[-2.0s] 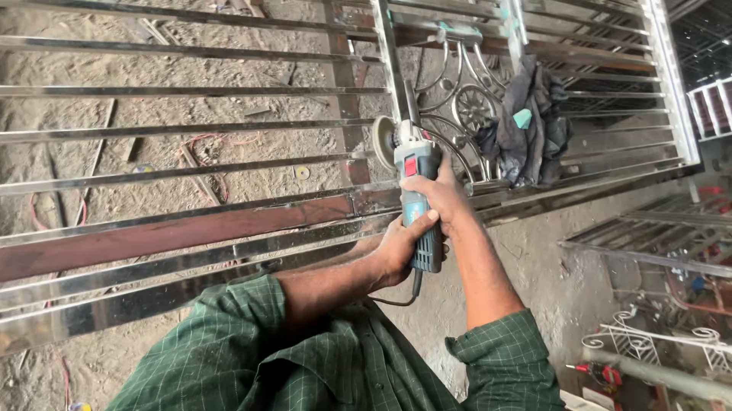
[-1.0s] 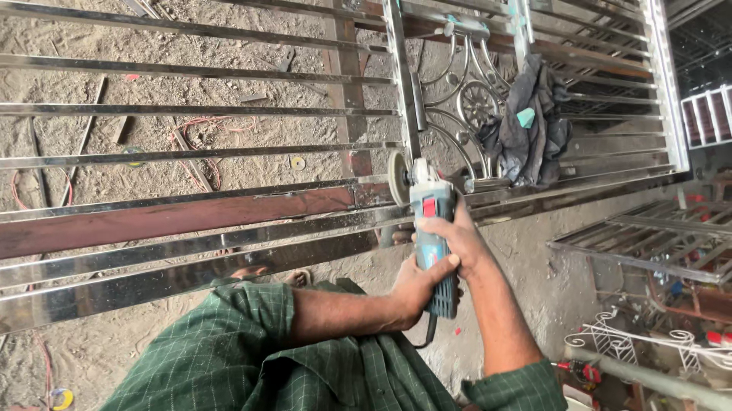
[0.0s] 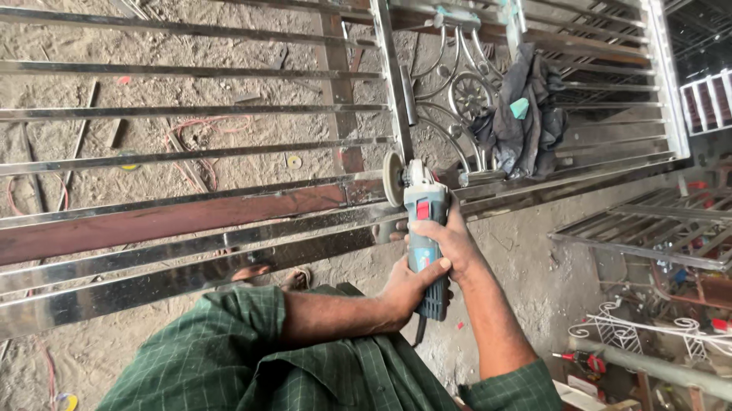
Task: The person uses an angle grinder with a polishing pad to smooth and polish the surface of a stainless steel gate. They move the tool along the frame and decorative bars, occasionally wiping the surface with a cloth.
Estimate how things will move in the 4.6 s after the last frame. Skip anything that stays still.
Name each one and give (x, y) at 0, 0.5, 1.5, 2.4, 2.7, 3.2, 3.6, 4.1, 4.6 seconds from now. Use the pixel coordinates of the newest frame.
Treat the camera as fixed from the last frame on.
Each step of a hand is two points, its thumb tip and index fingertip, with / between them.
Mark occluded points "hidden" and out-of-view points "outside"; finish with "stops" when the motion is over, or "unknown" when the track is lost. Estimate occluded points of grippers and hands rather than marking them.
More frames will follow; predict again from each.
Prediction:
blue-grey angle grinder with polishing pad: (426, 232) (414, 232) (411, 188) (406, 193) (409, 193) (459, 188) (408, 233) (394, 237) (459, 239)
left hand: (447, 258)/(443, 259) (432, 260)/(430, 261) (423, 214)/(427, 219) (422, 216)/(425, 221) (425, 218)/(428, 224) (479, 222)/(473, 223) (430, 265)/(427, 260) (414, 274)/(409, 272) (461, 284)/(451, 269)
right hand: (417, 224)/(430, 186) (404, 224)/(419, 183) (396, 180)/(419, 145) (394, 183)/(416, 147) (398, 185)/(418, 150) (461, 179)/(457, 154) (402, 224)/(428, 177) (390, 234)/(413, 181) (466, 236)/(449, 218)

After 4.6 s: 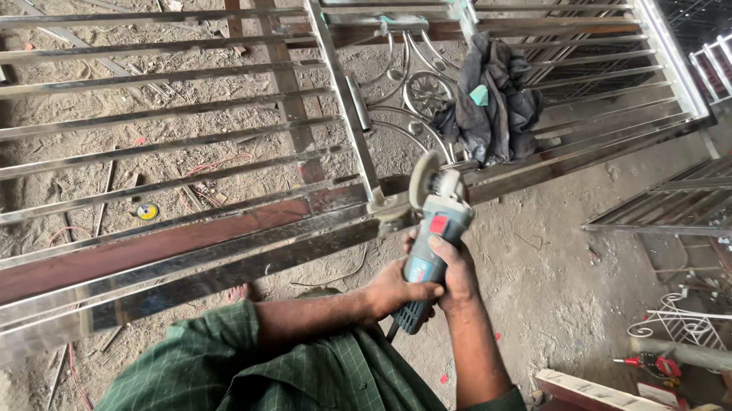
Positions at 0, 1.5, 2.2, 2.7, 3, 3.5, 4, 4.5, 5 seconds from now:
blue-grey angle grinder with polishing pad: (432, 245) (496, 240) (479, 211) (482, 209) (483, 212) (513, 222) (487, 204) (488, 203) (475, 160)
dark grey cloth: (489, 105) (437, 71) outside (255, 15) outside outside (180, 37) (267, 102) (267, 102)
left hand: (437, 291)/(433, 277) (431, 73)/(413, 18) outside (307, 38)/(287, 8) (352, 32)/(335, 6) outside (187, 13)/outside outside (449, 189)/(430, 167)
right hand: (435, 241)/(422, 226) (513, 231)/(498, 219) (491, 203)/(478, 192) (491, 202)/(482, 187) (495, 208)/(485, 191) (524, 216)/(511, 204) (495, 196)/(484, 182) (499, 197)/(484, 178) (481, 151)/(468, 143)

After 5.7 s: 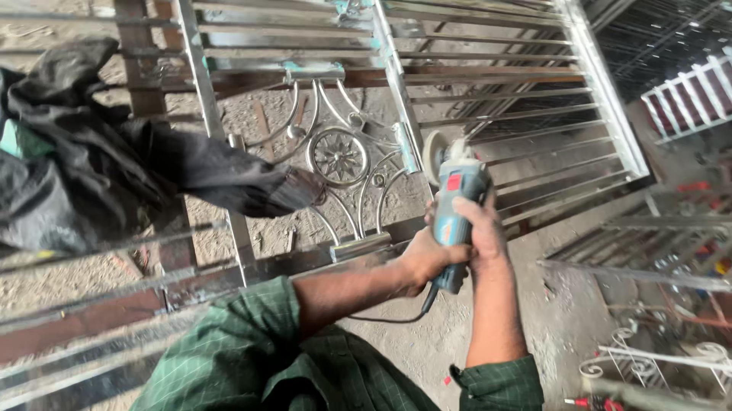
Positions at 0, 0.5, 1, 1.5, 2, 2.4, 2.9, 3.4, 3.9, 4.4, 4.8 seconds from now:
blue-grey angle grinder with polishing pad: (455, 208) (417, 219) (409, 203) (405, 194) (403, 188) (415, 220) (411, 223) (414, 220) (417, 222) (425, 229) (419, 200)
left hand: (471, 254)/(464, 247) (435, 256)/(428, 249) (429, 236)/(426, 232) (426, 224)/(421, 216) (426, 217)/(424, 214) (439, 252)/(440, 248) (428, 256)/(431, 252) (425, 247)/(436, 250) (424, 248)/(437, 251) (432, 260)/(445, 261) (435, 228)/(439, 233)
right hand: (457, 204)/(472, 163) (415, 214)/(418, 198) (406, 196)/(399, 198) (403, 186)/(397, 188) (401, 181)/(395, 187) (414, 211)/(409, 213) (407, 215)/(407, 212) (405, 210)/(421, 200) (403, 211)/(430, 186) (415, 221)/(443, 194) (412, 191)/(423, 180)

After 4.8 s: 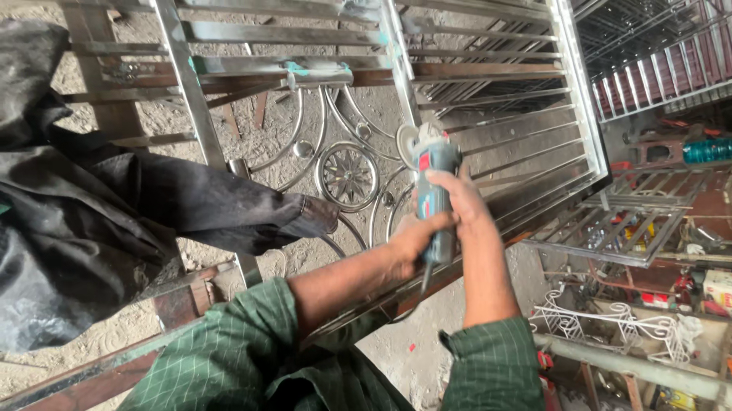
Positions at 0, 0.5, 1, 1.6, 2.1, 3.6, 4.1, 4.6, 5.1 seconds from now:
blue-grey angle grinder with polishing pad: (435, 185) (428, 173) (436, 210) (440, 205) (433, 165) (416, 239) (359, 212) (358, 214) (375, 210)
left hand: (453, 218)/(453, 221) (456, 204)/(451, 200) (464, 252)/(455, 241) (475, 247)/(444, 224) (463, 203)/(436, 198) (428, 280)/(429, 270) (359, 240)/(363, 249) (357, 239)/(352, 242) (368, 233)/(367, 239)
right hand: (430, 176)/(437, 162) (429, 162)/(414, 165) (440, 205)/(422, 196) (446, 199)/(422, 196) (438, 155)/(415, 154) (408, 235)/(423, 205) (364, 219)/(346, 218) (370, 217)/(342, 217) (388, 222)/(364, 203)

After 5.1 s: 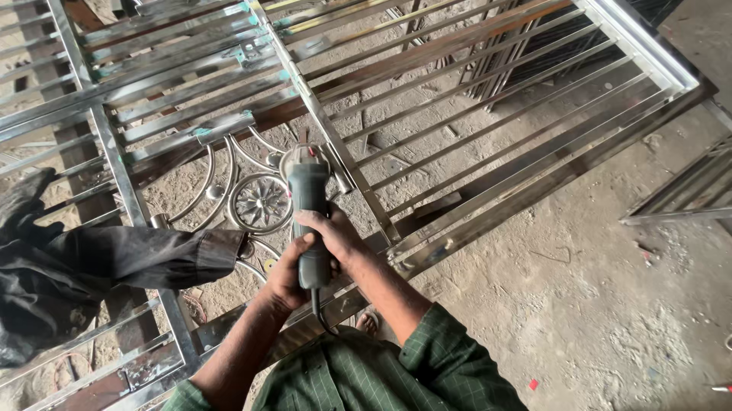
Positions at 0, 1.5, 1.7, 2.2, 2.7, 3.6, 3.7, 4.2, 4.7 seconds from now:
blue-grey angle grinder with polishing pad: (309, 211) (366, 164) (366, 161) (379, 176) (372, 179) (380, 205) (383, 211) (384, 225) (376, 214)
left hand: (308, 236)/(330, 243) (374, 187)/(378, 191) (369, 183)/(372, 189) (391, 204)/(388, 210) (370, 203)/(378, 211) (383, 236)/(382, 242) (386, 240)/(382, 242) (397, 258)/(387, 246) (367, 249)/(375, 256)
right hand: (300, 218)/(301, 208) (372, 163)/(354, 165) (370, 156)/(350, 159) (382, 174)/(360, 181) (377, 178)/(362, 171) (388, 207)/(368, 205) (391, 209)/(369, 210) (392, 224)/(367, 224) (383, 218)/(371, 207)

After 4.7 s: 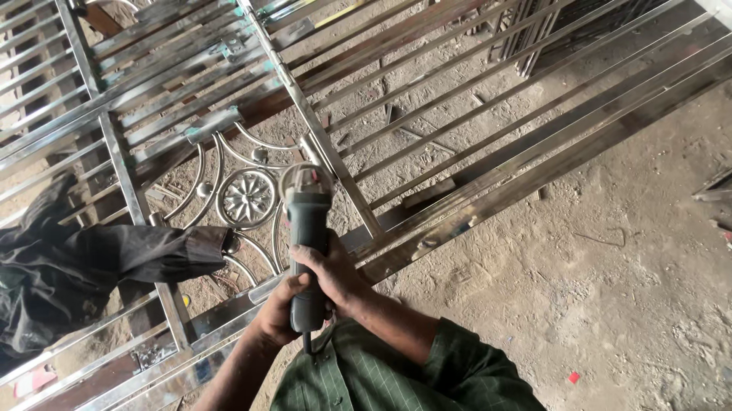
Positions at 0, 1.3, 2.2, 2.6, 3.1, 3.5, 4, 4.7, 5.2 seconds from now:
blue-grey angle grinder with polishing pad: (308, 240) (316, 190) (324, 170) (359, 191) (372, 225) (378, 235) (347, 222) (343, 200) (337, 191)
left hand: (303, 276)/(326, 278) (324, 222)/(339, 225) (346, 195)/(343, 187) (377, 209)/(380, 199) (378, 255)/(390, 237) (377, 268)/(392, 245) (348, 250)/(360, 230) (348, 226)/(354, 206) (342, 218)/(352, 198)
right hand: (296, 249)/(300, 234) (316, 192)/(307, 194) (326, 168)/(313, 179) (370, 185)/(358, 195) (381, 224)/(375, 237) (386, 236)/(383, 242) (353, 218)/(354, 222) (350, 198)/(350, 208) (341, 190)/(342, 200)

